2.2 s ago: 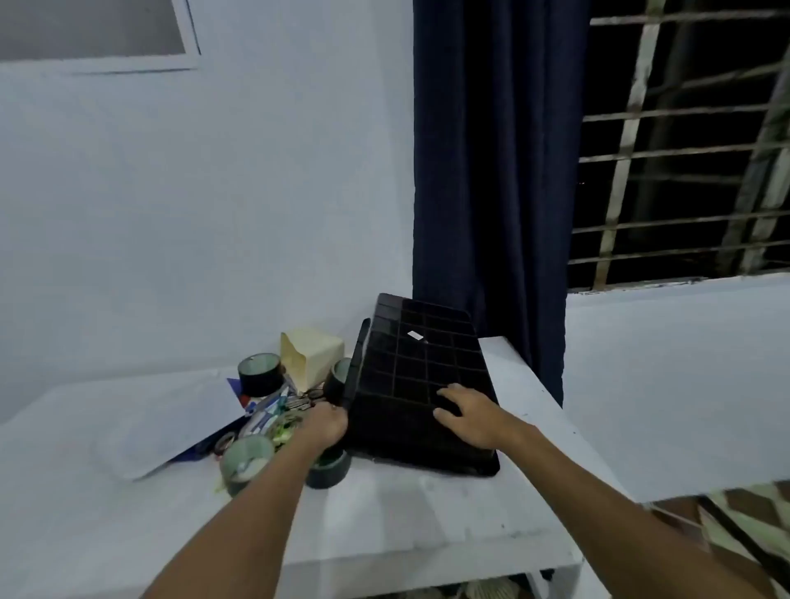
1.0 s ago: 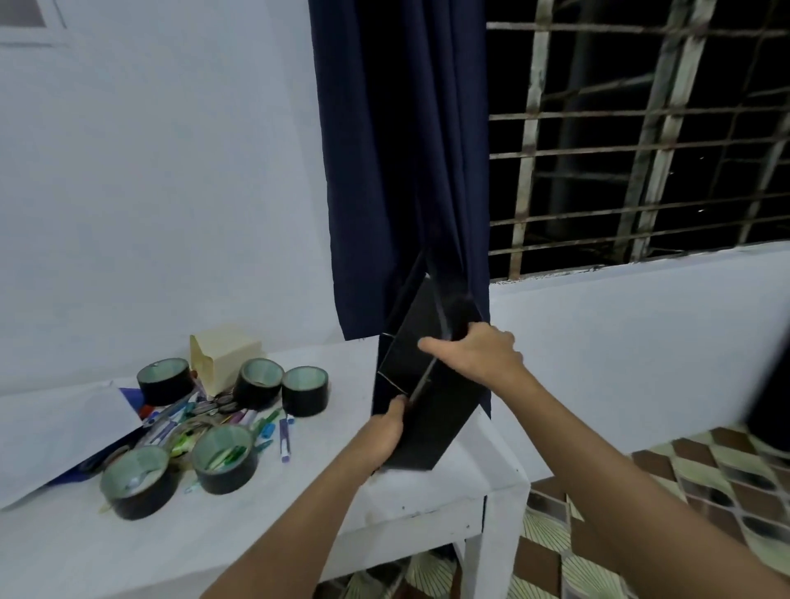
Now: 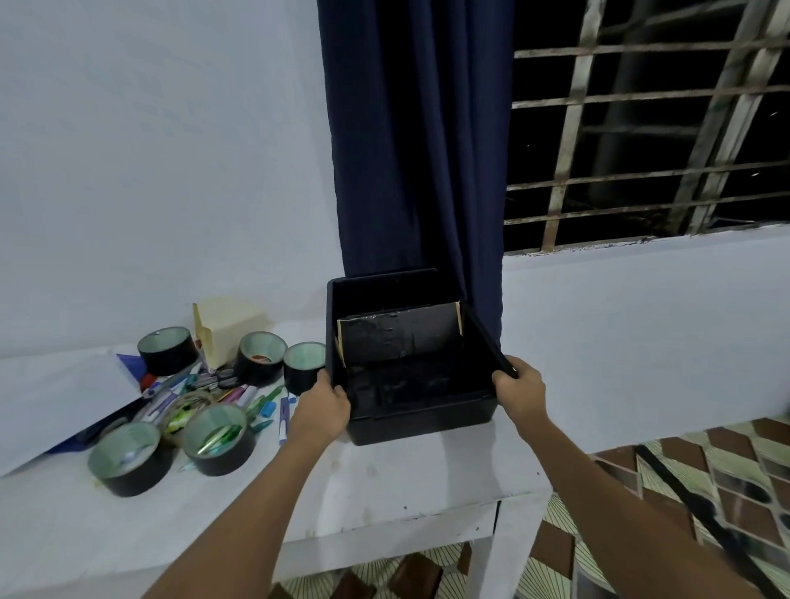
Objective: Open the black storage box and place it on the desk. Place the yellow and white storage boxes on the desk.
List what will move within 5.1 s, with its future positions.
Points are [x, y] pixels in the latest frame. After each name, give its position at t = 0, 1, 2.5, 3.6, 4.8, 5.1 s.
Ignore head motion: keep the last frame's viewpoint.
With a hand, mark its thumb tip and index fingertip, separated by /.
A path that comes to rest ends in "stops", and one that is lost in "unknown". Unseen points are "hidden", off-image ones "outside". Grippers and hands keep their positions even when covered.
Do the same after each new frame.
black storage box: [413, 356] [405, 351] [401, 334] stops
yellow storage box: [228, 330] [228, 330] [228, 330] [249, 284] [270, 294] [250, 284]
left hand: [335, 385]/[331, 378] [345, 338]/[340, 303] [294, 301]/[291, 285] [234, 261]/[226, 276] [261, 292]/[258, 288] [190, 289]/[197, 284]
right hand: [501, 378]/[491, 366] [448, 335]/[442, 292] [391, 291]/[388, 274] [262, 259]/[280, 258] [300, 292]/[298, 290] [220, 288]/[218, 278]

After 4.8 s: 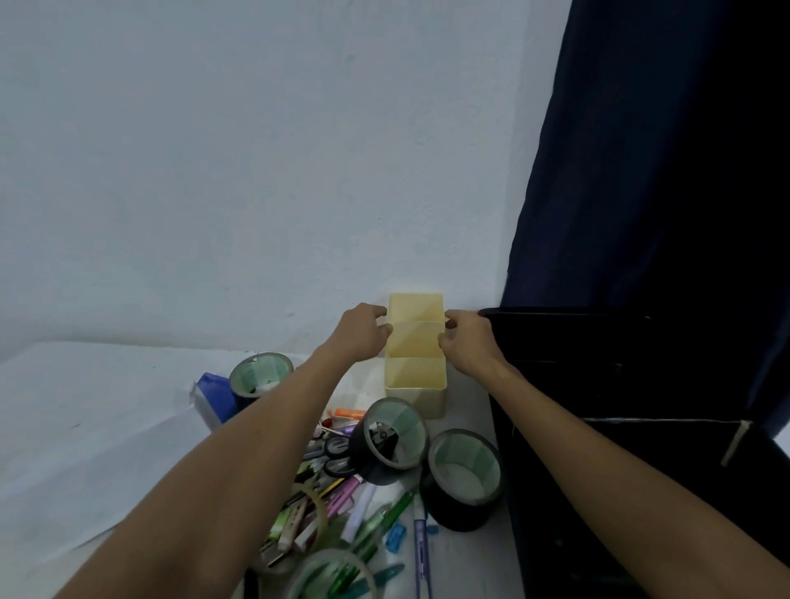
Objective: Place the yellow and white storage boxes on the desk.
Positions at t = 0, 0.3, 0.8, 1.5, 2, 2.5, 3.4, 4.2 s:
white storage box: [105, 469] [110, 474] [119, 482] [69, 391] [294, 303] [328, 291] [347, 269] [331, 323]
left hand: [390, 327]/[384, 315] [302, 324]/[310, 312] [110, 523]/[83, 425] [123, 399]/[88, 326] [260, 273]/[248, 253] [309, 287]/[294, 241] [306, 315]/[314, 290] [318, 362]/[307, 352]
right hand: [448, 338]/[441, 330] [343, 328]/[340, 308] [183, 457]/[203, 437] [157, 315]/[174, 291] [335, 259]/[312, 223] [323, 241]/[298, 239] [363, 285]/[362, 251] [358, 351]/[358, 304]

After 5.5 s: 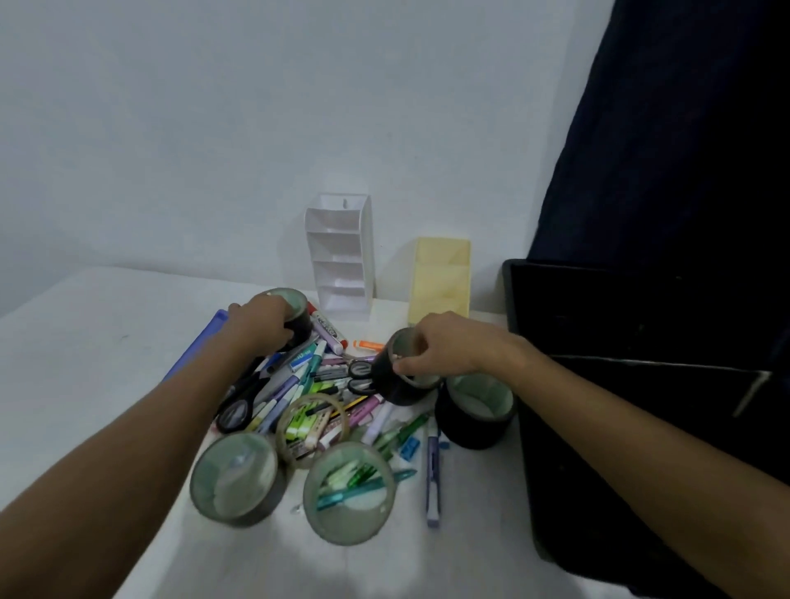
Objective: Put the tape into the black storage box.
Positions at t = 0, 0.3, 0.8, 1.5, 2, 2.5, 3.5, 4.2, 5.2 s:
black tape roll: [289, 315] [305, 312] [520, 219] [600, 298] [582, 312] [581, 313] [589, 312] [589, 312] [581, 313]
black tape roll: [402, 367] [399, 366] [564, 255] [649, 312] [635, 314] [635, 314] [642, 326] [634, 311] [647, 320]
white marker with black cap: hidden hidden [570, 309] [677, 357] [677, 357] [661, 343] [630, 315] [621, 311] [318, 368]
left hand: [289, 328]/[283, 317] [301, 321]/[296, 315] [506, 234]/[489, 237] [575, 305]/[585, 295] [565, 321]/[568, 313] [571, 330]/[565, 311] [573, 320]/[580, 319] [575, 322]/[575, 316] [304, 367]/[308, 348]
right hand: [391, 364]/[425, 361] [392, 388]/[402, 375] [592, 270]/[581, 259] [690, 334]/[664, 318] [696, 340]/[683, 323] [667, 353]/[666, 344] [639, 356]/[662, 333] [646, 331]/[644, 322] [432, 406]/[453, 385]

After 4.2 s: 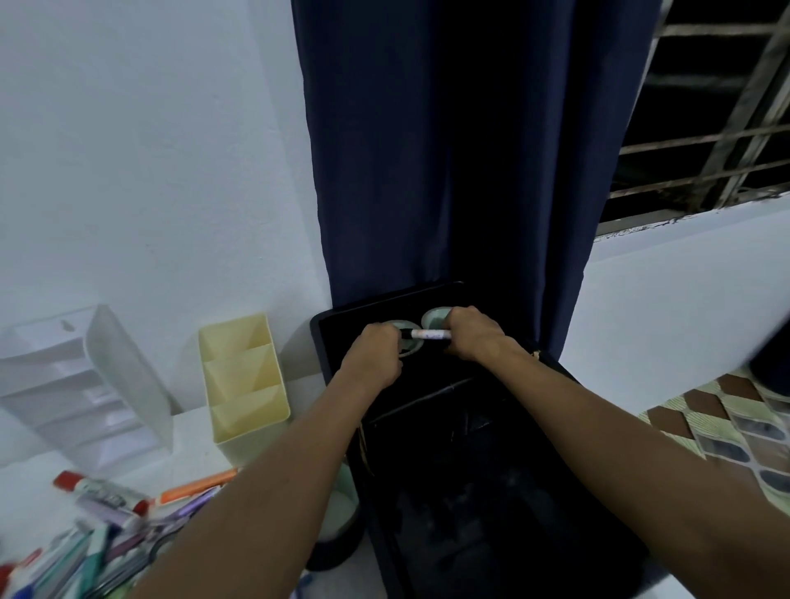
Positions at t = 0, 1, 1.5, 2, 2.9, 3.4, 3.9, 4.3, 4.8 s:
black tape roll: [334, 521] [326, 521] [308, 526] [257, 456] [260, 478] [430, 332] [440, 368] [453, 373] [457, 371]
black tape roll: outside outside outside outside [106, 589] stops
black tape roll: outside outside outside outside outside [366, 339] [400, 384] [395, 385] [384, 389]
white marker with black cap: [427, 333] [85, 587] stops
left hand: [395, 359]/[393, 352] outside/[60, 564] outside outside outside [326, 337]/[325, 330] [360, 378]/[370, 391] [371, 385]/[374, 382] [302, 377]/[295, 365]
right hand: [452, 344]/[448, 334] [263, 563]/[283, 515] [300, 577]/[296, 546] [275, 497]/[245, 443] [294, 502]/[247, 468] [464, 355]/[429, 334] [470, 371]/[441, 371] [469, 384]/[483, 392] [398, 354]/[411, 368]

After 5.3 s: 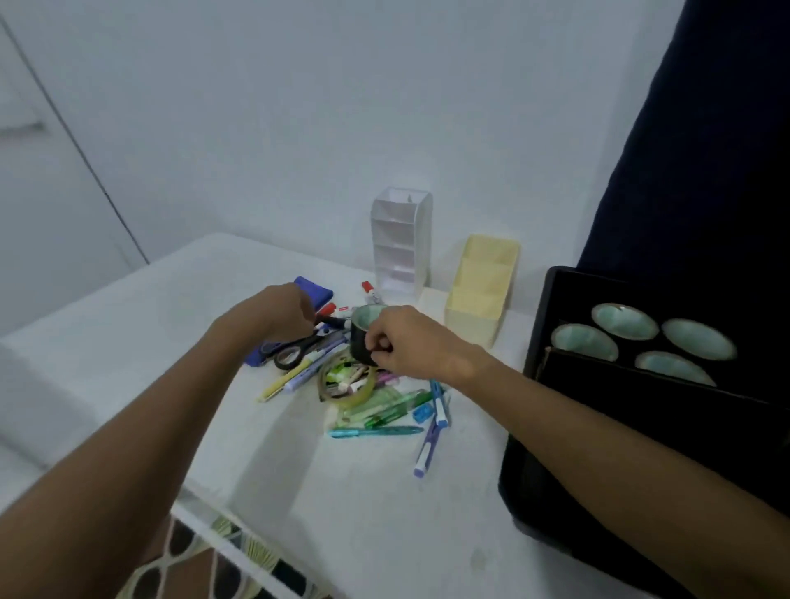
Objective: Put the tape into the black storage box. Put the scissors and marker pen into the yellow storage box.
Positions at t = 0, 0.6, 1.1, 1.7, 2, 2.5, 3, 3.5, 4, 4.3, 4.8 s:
black tape roll: [368, 333] [403, 313] [641, 306] [671, 338] [669, 338] [674, 340] stops
thin clear yellowish tape roll: [347, 380] [342, 375] [561, 334] [568, 433] [571, 437] [570, 446] [564, 432] stops
large black scissors: [296, 350] [296, 350] [296, 350] [296, 350] [296, 350] [296, 350] [296, 350] [296, 350] [285, 350] [271, 294] [419, 155]
small black scissors: [414, 356] [414, 356] [414, 356] [414, 356] [414, 356] [414, 356] [414, 356] [415, 363] [413, 365] [430, 313] [517, 194]
left hand: [308, 322]/[306, 327] [323, 370]/[311, 379] [543, 318]/[520, 313] [566, 378]/[569, 381] [564, 384]/[564, 392] [560, 394]/[570, 394] [427, 304]/[436, 300] [295, 320]/[298, 324] [294, 356]/[272, 339] [281, 288]/[267, 287] [420, 121]/[412, 132]
right hand: [377, 353]/[368, 347] [417, 328]/[413, 317] [661, 325]/[648, 305] [675, 350]/[669, 349] [669, 353]/[669, 341] [674, 349]/[679, 324] [522, 323]/[515, 308] [405, 376]/[402, 346] [398, 371]/[395, 353] [415, 296]/[420, 301] [515, 175]/[517, 188]

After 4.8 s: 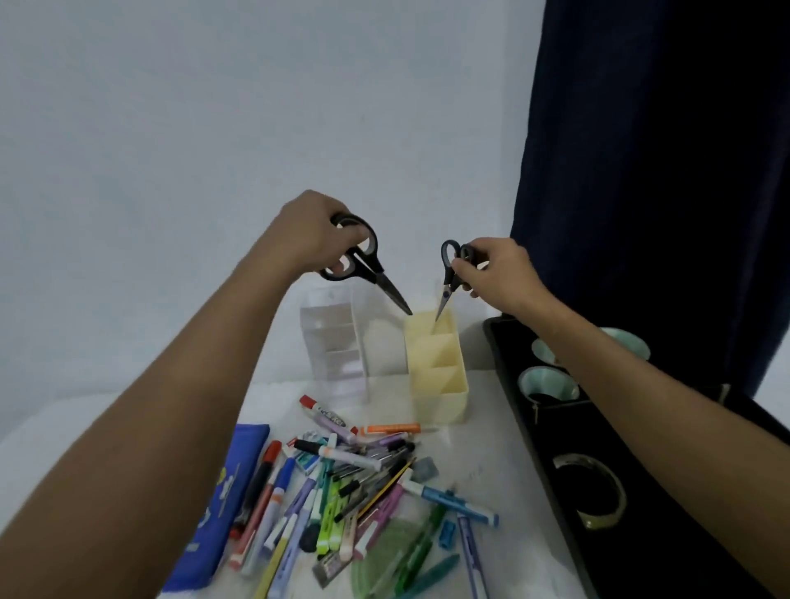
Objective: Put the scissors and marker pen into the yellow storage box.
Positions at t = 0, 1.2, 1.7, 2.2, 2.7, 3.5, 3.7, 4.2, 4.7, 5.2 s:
large black scissors: [364, 261] [404, 320] stops
small black scissors: [454, 272] [424, 315] [422, 322] stops
white marker with black cap: [336, 455] [336, 455] [336, 455] [344, 456] [343, 460] [365, 429] [392, 374] [446, 353] [434, 354] [434, 354]
white marker with red cap: [327, 414] [327, 414] [327, 414] [342, 427] [330, 426] [329, 429] [339, 396] [417, 346] [411, 357] [411, 357]
left hand: [362, 230]/[353, 241] [397, 301]/[394, 301] [296, 419]/[309, 407] [318, 423]/[352, 400] [324, 434]/[344, 425] [335, 451]/[334, 428] [350, 414]/[339, 394] [429, 345]/[412, 349] [410, 370]/[395, 364] [398, 387]/[402, 399]
right hand: [459, 259]/[462, 269] [422, 321]/[415, 323] [381, 430]/[376, 420] [367, 476]/[370, 453] [381, 440]/[372, 431] [396, 398]/[390, 396] [421, 347]/[414, 342] [457, 339]/[453, 326] [463, 372]/[467, 353] [453, 390]/[448, 380]

